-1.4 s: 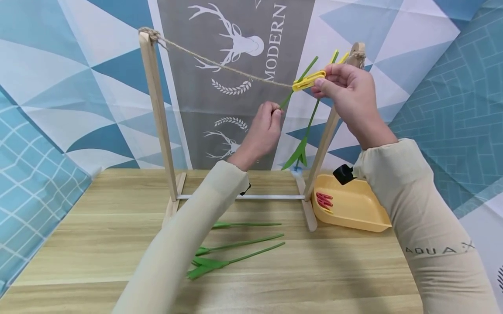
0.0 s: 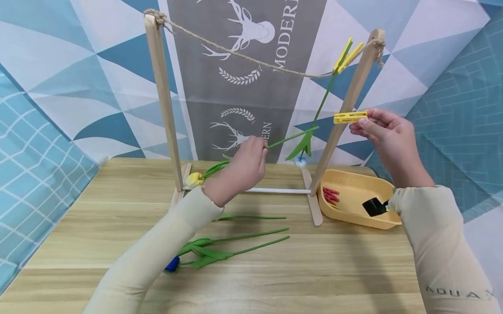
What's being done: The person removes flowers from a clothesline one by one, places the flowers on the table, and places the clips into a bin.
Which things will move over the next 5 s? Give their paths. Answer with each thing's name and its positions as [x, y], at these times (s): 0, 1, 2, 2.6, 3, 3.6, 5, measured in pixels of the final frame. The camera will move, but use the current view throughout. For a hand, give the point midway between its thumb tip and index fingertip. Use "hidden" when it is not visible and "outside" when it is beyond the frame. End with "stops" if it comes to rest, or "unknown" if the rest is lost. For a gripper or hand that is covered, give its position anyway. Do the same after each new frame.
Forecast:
pale yellow tulip: [250, 154] [227, 211] [224, 252] [222, 261] [221, 267] [220, 272] [220, 271]
yellow clothespin: [351, 117] [351, 165] [350, 189] [347, 197] [346, 199] [345, 200] [342, 204]
left hand: [261, 151] [246, 213] [243, 257] [244, 269] [243, 274] [244, 277] [243, 271]
right hand: [358, 116] [357, 167] [354, 189] [351, 196] [349, 199] [348, 199] [348, 210]

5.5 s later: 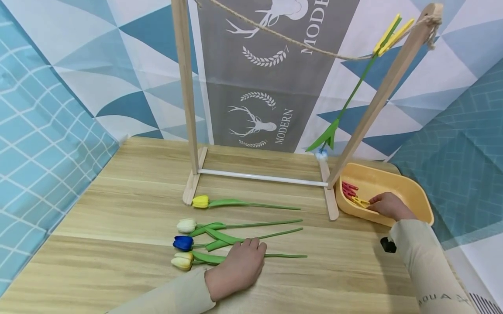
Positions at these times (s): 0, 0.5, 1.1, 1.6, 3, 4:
pale yellow tulip: [232, 259] [232, 258] [242, 261] stops
left hand: [257, 260] [256, 258] [260, 233] [265, 201] [310, 107] [351, 95]
right hand: [368, 208] [372, 190] [387, 161] [398, 126] [418, 48] [416, 19]

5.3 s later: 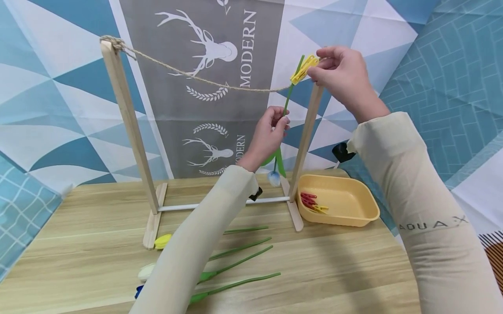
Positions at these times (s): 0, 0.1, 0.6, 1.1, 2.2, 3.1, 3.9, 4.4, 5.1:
light blue tulip: [284, 116] [284, 116] [282, 118] [278, 121] [260, 157] [224, 202] [213, 216] stops
yellow clothespin: [305, 70] [305, 70] [306, 77] [307, 83] [341, 109] [331, 166] [323, 188] [324, 190] [323, 192]
left hand: [285, 115] [284, 115] [282, 117] [279, 121] [269, 154] [240, 202] [228, 213] stops
right hand: [309, 59] [307, 61] [307, 70] [308, 75] [347, 104] [336, 165] [327, 187] stops

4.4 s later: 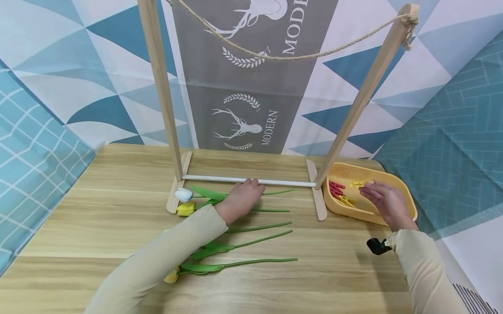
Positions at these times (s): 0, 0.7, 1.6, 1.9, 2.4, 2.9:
yellow clothespin: [362, 184] [359, 186] [357, 186] [357, 190] [354, 188] [352, 191]
right hand: [368, 183] [366, 185] [362, 185] [360, 187] [358, 189] [355, 196]

